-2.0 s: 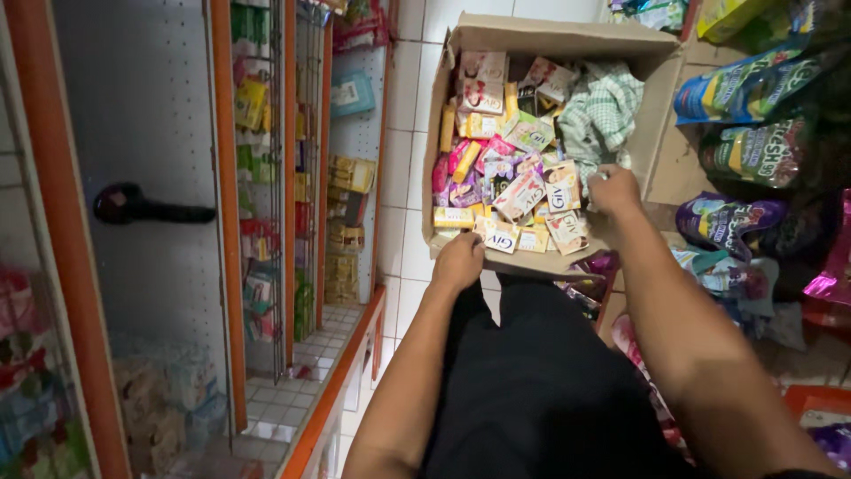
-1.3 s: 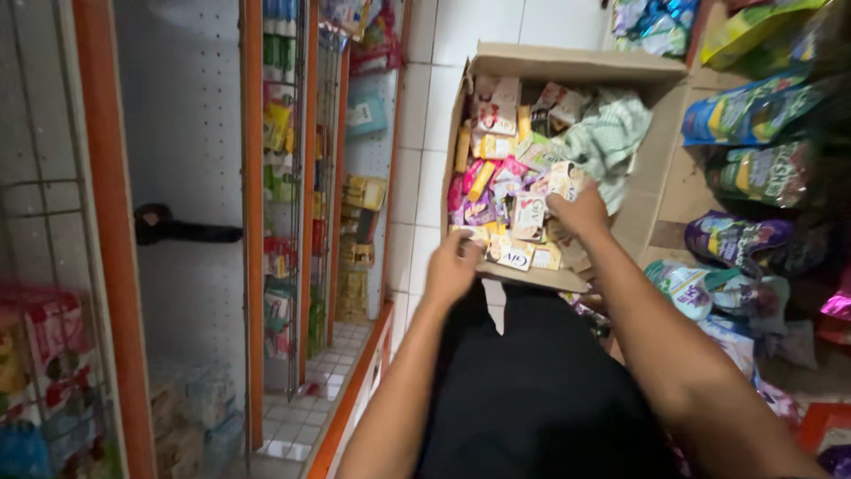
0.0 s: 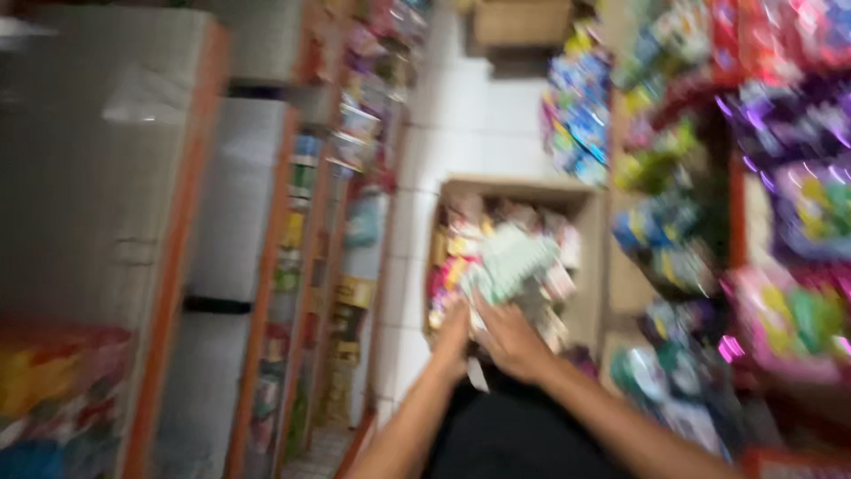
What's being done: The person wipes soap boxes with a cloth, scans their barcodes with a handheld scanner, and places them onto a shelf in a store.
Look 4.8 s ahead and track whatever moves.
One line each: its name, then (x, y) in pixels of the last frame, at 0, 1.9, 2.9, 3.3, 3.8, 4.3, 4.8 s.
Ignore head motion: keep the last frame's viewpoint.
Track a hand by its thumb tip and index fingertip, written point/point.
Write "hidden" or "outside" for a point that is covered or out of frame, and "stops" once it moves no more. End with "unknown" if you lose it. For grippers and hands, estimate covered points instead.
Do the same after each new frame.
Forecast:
green checked cloth: (509, 263) hidden hidden (497, 332) stops
black handheld barcode scanner: (215, 305) (215, 305) (222, 320) (378, 355) (375, 401) (315, 452) outside
cream Giv soap box: hidden (343, 389) outside (292, 434) (308, 441) outside outside
left hand: (489, 292)/(511, 287) (305, 410)/(335, 376) outside outside/(260, 445) outside/(284, 445) outside outside

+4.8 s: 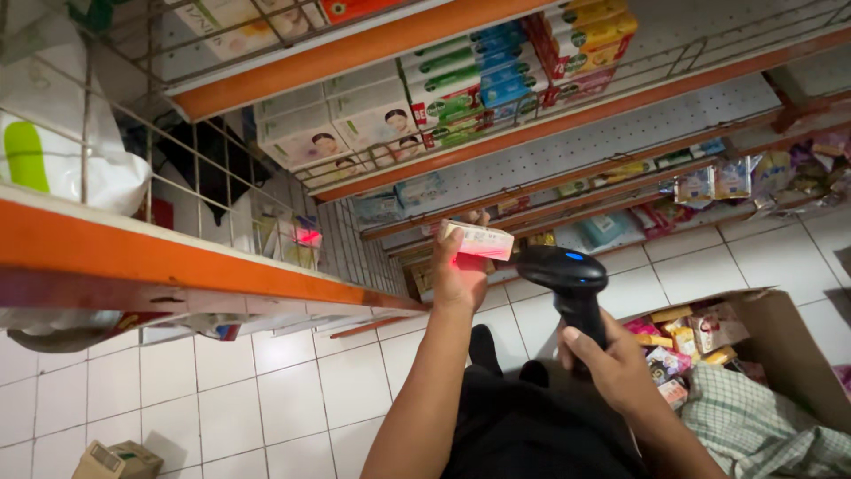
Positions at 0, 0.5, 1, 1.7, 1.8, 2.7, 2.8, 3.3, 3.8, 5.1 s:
black handheld barcode scanner: (569, 282) (572, 219) (560, 177) (548, 136) stops
cream Giv soap box: (476, 241) (471, 276) (444, 332) (442, 325) (456, 320) (436, 182) (429, 177) (419, 165) stops
left hand: (456, 234)/(455, 219) (450, 253)/(461, 252) (418, 303)/(451, 292) (429, 316)/(445, 303) (435, 307)/(452, 298) (422, 326)/(425, 315) (413, 339)/(421, 327) (391, 356)/(404, 344) (421, 377)/(435, 371) (517, 360)/(514, 363)
right hand: (569, 331)/(560, 324) (570, 249)/(572, 251) (541, 126)/(540, 131) (542, 138)/(558, 132) (535, 163)/(543, 161) (457, 179)/(469, 169) (446, 163)/(456, 152) (450, 148)/(464, 127) (555, 137)/(562, 136) (639, 404)/(636, 402)

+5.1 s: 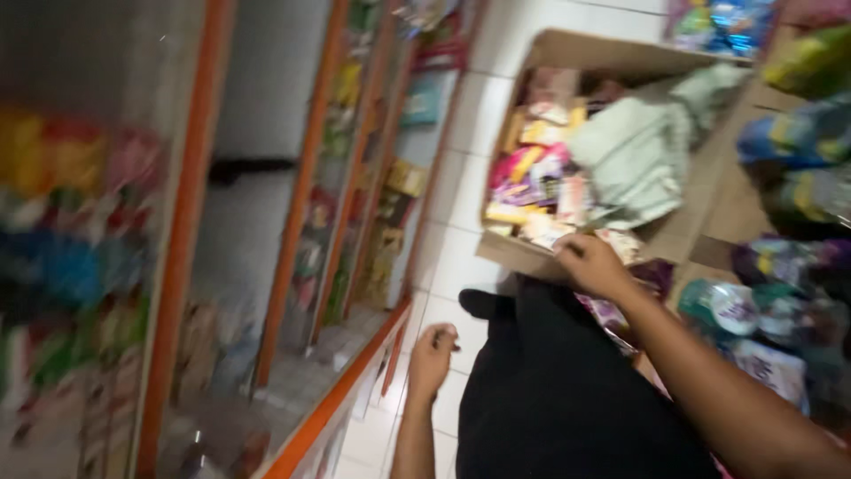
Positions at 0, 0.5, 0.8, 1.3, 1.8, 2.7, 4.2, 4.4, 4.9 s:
green checked cloth: (641, 146) (641, 146) (641, 150) (789, 225) (655, 132) (594, 165) (606, 132) (605, 152) (597, 213)
cream Giv soap box: (543, 232) (543, 232) (543, 232) (558, 238) (566, 228) (596, 192) (587, 171) (558, 199) (396, 293)
left hand: (451, 329)/(454, 328) (569, 278)/(557, 272) (544, 246)/(539, 244) (548, 231)/(551, 221) (584, 159)/(599, 157) (645, 189)/(582, 153) (600, 176)/(582, 151) (513, 172)/(554, 159) (356, 304)/(376, 261)
right hand: (556, 249)/(554, 246) (599, 217)/(607, 198) (672, 173)/(676, 157) outside (617, 170)/(634, 156) (645, 158)/(600, 153) (640, 144)/(608, 173) (658, 125)/(634, 158) (618, 148)/(634, 131)

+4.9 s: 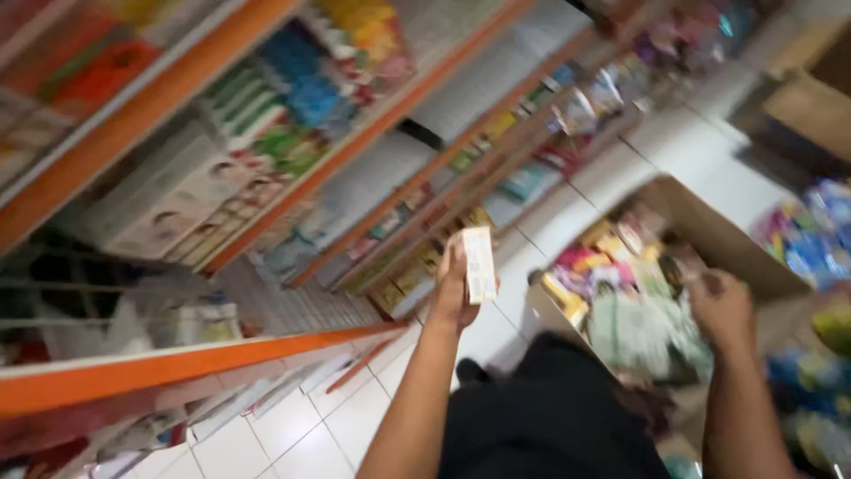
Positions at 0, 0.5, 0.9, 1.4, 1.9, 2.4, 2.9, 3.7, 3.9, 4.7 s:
black handheld barcode scanner: (420, 133) (420, 133) (425, 132) (432, 119) (486, 211) (468, 259) (426, 381) (409, 440) (408, 427) (423, 300)
cream Giv soap box: (479, 263) (392, 346) (402, 406) (387, 396) (366, 382) (322, 425) (317, 415) (310, 444) (317, 438) (351, 346)
left hand: (455, 248)/(479, 233) (359, 335)/(389, 319) (374, 413)/(394, 391) (355, 399)/(375, 379) (332, 392)/(352, 369) (287, 431)/(320, 389) (287, 406)/(312, 389) (278, 440)/(310, 421) (284, 438)/(315, 418) (307, 352)/(330, 333)
right hand: (682, 280)/(699, 278) (432, 143)/(436, 119) (395, 127)/(394, 111) (439, 133)/(454, 132) (482, 237)/(490, 222) (468, 287)/(479, 276) (440, 421)/(435, 404) outside/(412, 465) (414, 467)/(417, 460) (416, 328)/(427, 324)

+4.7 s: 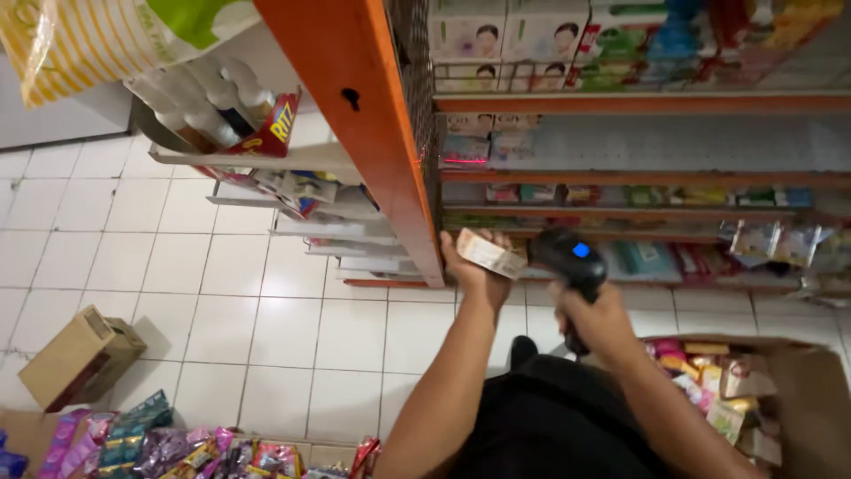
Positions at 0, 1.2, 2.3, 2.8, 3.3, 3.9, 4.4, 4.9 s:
green checked cloth: (691, 448) (691, 448) (691, 448) (691, 448) (691, 448) (691, 448) (691, 466) outside
black handheld barcode scanner: (574, 269) (648, 134) stops
cream Giv soap box: (489, 254) (538, 181) (506, 132) (513, 136) (520, 125) hidden hidden hidden
left hand: (436, 231)/(470, 231) (530, 207)/(510, 184) (487, 199)/(483, 196) (489, 173)/(478, 160) (531, 205)/(529, 188) (581, 349)/(571, 336) (646, 399)/(634, 390) (681, 410)/(666, 392)
right hand: (551, 286)/(558, 290) (545, 194)/(538, 165) (526, 133)/(525, 123) (498, 171)/(543, 134) (575, 233)/(583, 228) (651, 419)/(677, 430) (638, 425)/(632, 432) outside

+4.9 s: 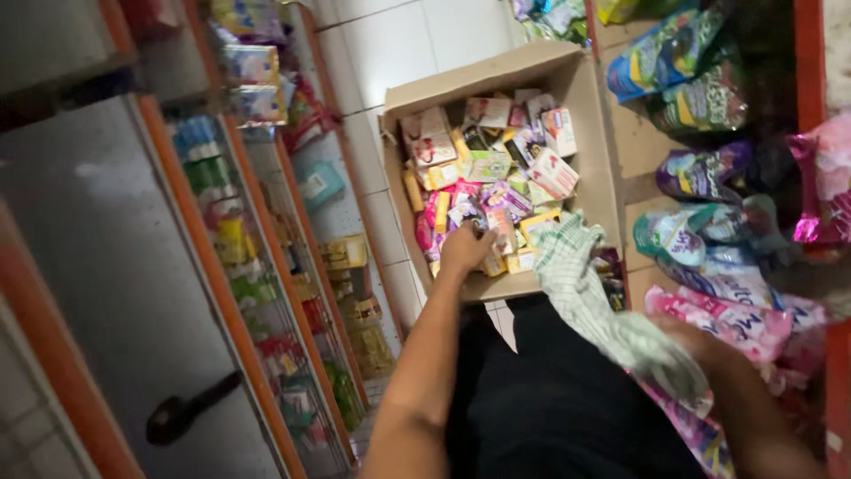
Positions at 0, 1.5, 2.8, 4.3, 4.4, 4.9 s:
green checked cloth: (612, 313) (532, 201) (500, 256) (509, 235) (500, 278) (500, 278)
pink and white Giv soap box: (501, 230) (530, 273) (491, 293) (404, 340) (405, 349) (315, 454)
left hand: (494, 234)/(477, 234) (541, 300)/(512, 259) (498, 307)/(478, 280) (370, 377)/(369, 351) (374, 397)/(365, 366) outside
right hand: (643, 326)/(633, 337) (565, 210)/(516, 206) (510, 270)/(503, 265) (526, 192)/(531, 141) (489, 263)/(464, 227) (332, 474)/(295, 468)

